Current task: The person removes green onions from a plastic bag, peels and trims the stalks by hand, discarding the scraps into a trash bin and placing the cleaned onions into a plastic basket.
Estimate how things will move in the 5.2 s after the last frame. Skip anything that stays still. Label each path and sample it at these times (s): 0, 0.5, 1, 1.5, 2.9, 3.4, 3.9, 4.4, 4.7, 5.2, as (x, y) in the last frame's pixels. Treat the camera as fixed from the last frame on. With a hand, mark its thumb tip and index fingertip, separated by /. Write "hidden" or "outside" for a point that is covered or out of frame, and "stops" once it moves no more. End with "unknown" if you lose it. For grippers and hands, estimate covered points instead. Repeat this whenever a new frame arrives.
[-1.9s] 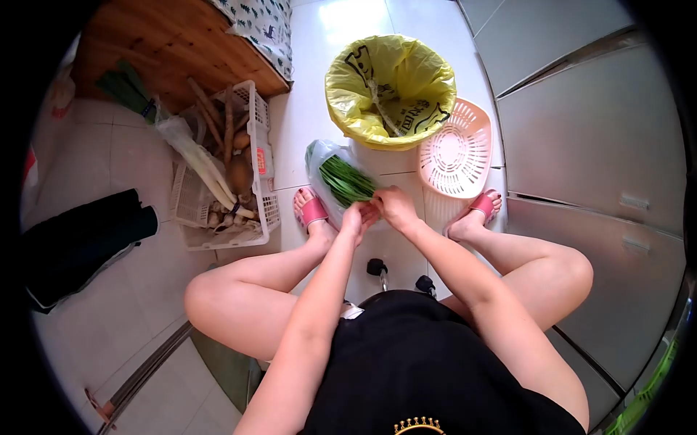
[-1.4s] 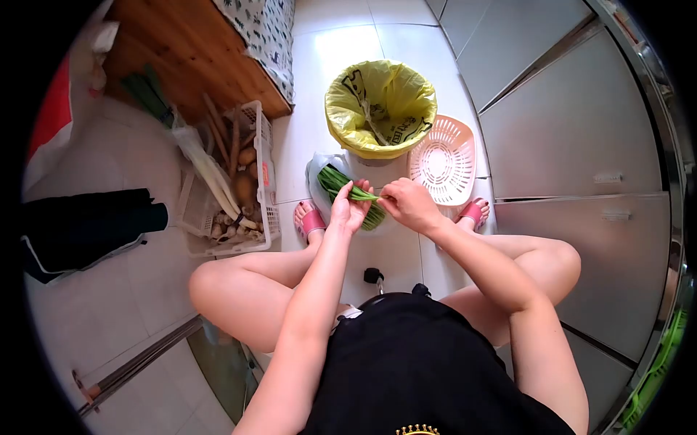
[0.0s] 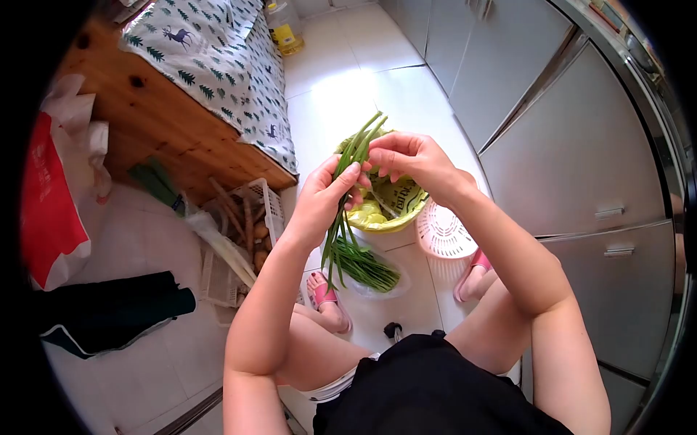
green onion stalk: (344, 172) (331, 182) (327, 211) (331, 219) (336, 211) (340, 212) (347, 212) (341, 213) stops
green onion stalk: (355, 163) (349, 182) (344, 209) (346, 215) (349, 211) (351, 214) (356, 208) (351, 207) (348, 206) (344, 209)
trash bin with yellow liner: (383, 188) (383, 188) (385, 181) (385, 202) (382, 213) stops
left hand: (357, 166)/(369, 166) (345, 157)/(357, 150) (338, 182)/(347, 172) (342, 199)/(350, 188) (349, 191)/(355, 191) (352, 192)/(359, 193) (366, 195)/(368, 194) (360, 190)/(362, 192) (356, 191)/(358, 194) (351, 190)/(356, 193)
right hand: (375, 154)/(370, 152) (382, 185)/(378, 183) (392, 224)/(390, 224) (392, 247)/(392, 242) (391, 186)/(379, 186) (382, 180)/(372, 170) (369, 189)/(371, 189) (380, 170)/(379, 171) (390, 163)/(388, 166) (399, 153)/(398, 155)

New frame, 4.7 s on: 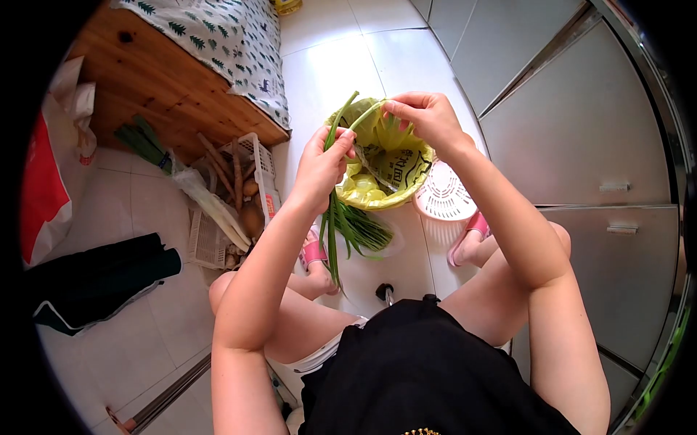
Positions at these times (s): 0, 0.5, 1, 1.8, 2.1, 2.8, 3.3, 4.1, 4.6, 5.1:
green onion stalk: (341, 150) (336, 152) (340, 156) (352, 156) stops
left hand: (350, 133)/(352, 137) (344, 132)/(349, 136) (342, 127)/(356, 134) (360, 132)/(369, 142) (359, 131)/(371, 141) (359, 131)/(372, 142) (360, 130)/(371, 140) (361, 133)/(370, 140) (361, 133)/(370, 139) (351, 134)/(367, 123)
right hand: (388, 106)/(385, 110) (398, 96)/(396, 100) (391, 123)/(393, 122) (372, 122)/(370, 121) (373, 119)/(371, 121) (377, 117)/(373, 120) (379, 117)/(376, 115) (396, 99)/(395, 95) (409, 84)/(408, 80) (397, 127)/(396, 125)

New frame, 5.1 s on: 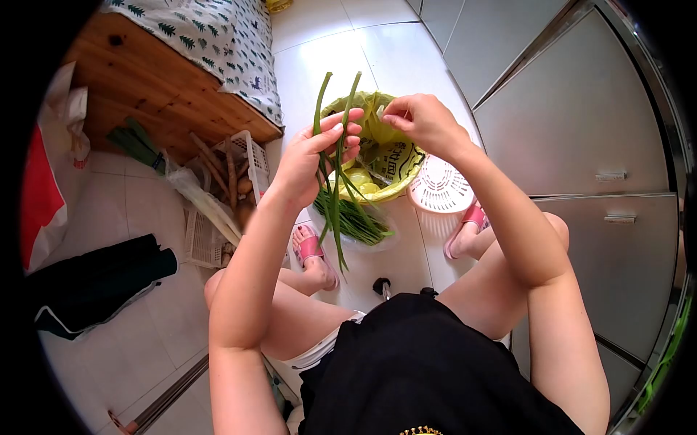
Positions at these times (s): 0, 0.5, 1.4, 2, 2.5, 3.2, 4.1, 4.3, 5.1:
green onion stalk: (320, 150) (321, 150) (317, 151) (320, 150) (296, 148) (264, 145) (324, 151) (326, 151) (284, 143)
green onion stalk: (341, 146) (344, 145) (367, 120) (356, 117) (327, 111) (294, 106) (349, 113) (347, 112) (299, 104)
left hand: (341, 126)/(357, 115) (342, 126)/(351, 108) (321, 111)/(339, 100) (347, 115)/(355, 105) (315, 104)/(320, 104) (262, 93)/(265, 97) (348, 111)/(360, 113) (349, 110)/(362, 119) (287, 92)/(301, 94)
right hand: (388, 119)/(387, 117) (381, 129)/(395, 130) (370, 112)/(366, 111) (370, 119)/(355, 120) (376, 111)/(356, 129) (389, 135)/(378, 140) (353, 128)/(352, 144) (359, 125)/(356, 140) (379, 147)/(366, 148)

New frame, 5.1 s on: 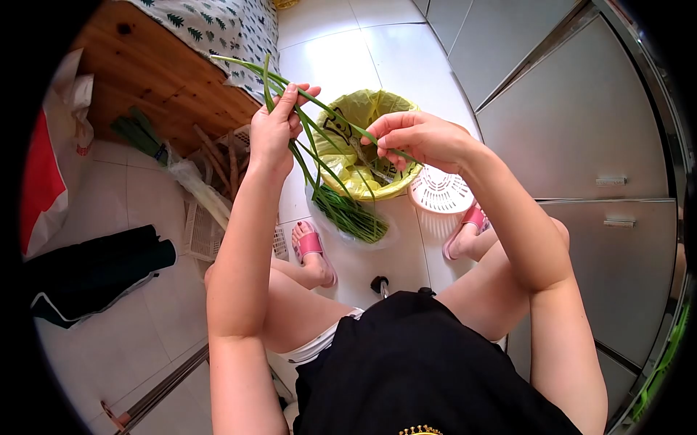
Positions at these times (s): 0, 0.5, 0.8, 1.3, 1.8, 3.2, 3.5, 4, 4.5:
green onion stalk: (289, 136) (286, 133) (290, 137) (298, 136) (305, 137) (298, 135) (294, 134) (290, 134) (287, 133)
green onion stalk: (305, 98) (302, 97) (307, 101) (312, 108) (316, 109) (312, 105) (309, 107) (303, 105) (300, 104)
left hand: (293, 86)/(307, 88) (287, 83)/(302, 86) (294, 86)/(308, 88) (292, 85)/(311, 87) (297, 85)/(315, 85) (288, 80)/(306, 80) (284, 80)/(301, 79) (279, 79)/(297, 77) (273, 80)/(289, 77)
right hand: (383, 143)/(370, 144) (386, 129)/(379, 128) (385, 119)/(379, 113) (355, 156)/(345, 150) (350, 159)/(341, 168) (366, 149)/(363, 149) (370, 143)/(361, 143) (378, 121)/(368, 123) (368, 135)/(352, 147)

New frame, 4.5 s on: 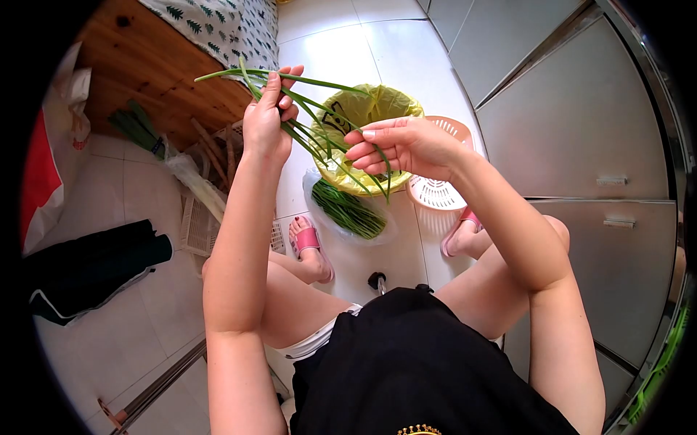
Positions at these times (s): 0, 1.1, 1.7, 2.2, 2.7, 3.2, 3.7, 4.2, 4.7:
green onion stalk: (285, 126) (282, 124) (279, 125) (295, 130) (332, 140) (375, 144) (430, 150) (431, 146) (443, 148)
green onion stalk: (300, 97) (299, 97) (294, 97) (311, 87) (356, 93) (444, 106) (473, 172) (441, 182) (433, 183)
left hand: (273, 72)/(289, 70) (268, 70)/(285, 69) (264, 71)/(282, 68) (304, 71)/(321, 72) (364, 99)/(375, 102) (391, 108)/(402, 103) (447, 115)/(459, 123) (441, 114)/(450, 122) (451, 128)/(460, 134)
right hand: (369, 129)/(352, 141) (375, 149)/(356, 154) (387, 137)/(374, 140) (380, 106)/(368, 102) (362, 121)/(352, 117) (437, 115)/(425, 120) (467, 175)/(461, 175) (434, 184)/(431, 181) (426, 183)/(423, 180)

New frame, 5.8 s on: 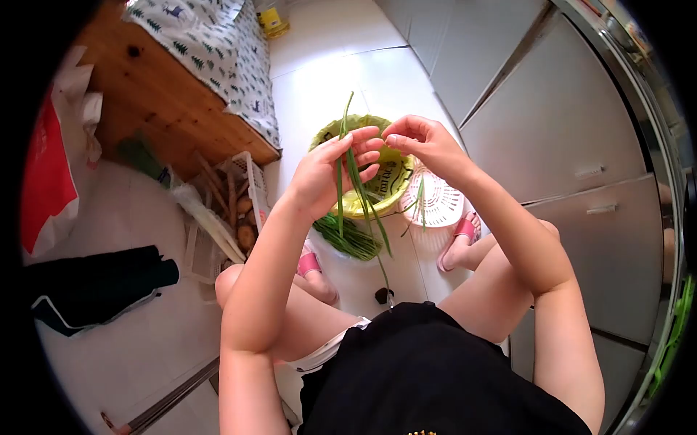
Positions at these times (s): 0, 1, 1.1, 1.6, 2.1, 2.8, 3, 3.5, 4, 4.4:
green onion stalk: (350, 163) (340, 156) (346, 155) (344, 138) (339, 143) (339, 146) (340, 147) (347, 144) (346, 145) (342, 148)
left hand: (349, 134)/(374, 131) (341, 131)/(350, 127) (345, 132)/(354, 124) (335, 120)/(342, 117) (334, 120)/(343, 119) (336, 126)/(342, 125) (341, 127)/(341, 124) (353, 136)/(348, 130) stops
right hand: (390, 139)/(387, 137) (343, 168)/(348, 158) (346, 162)/(351, 155) (362, 138)/(357, 140) (365, 142)/(361, 142) (361, 125)/(352, 125) (350, 128)/(349, 124) (354, 131)/(356, 131) (365, 125)/(365, 122) (374, 112)/(374, 110)

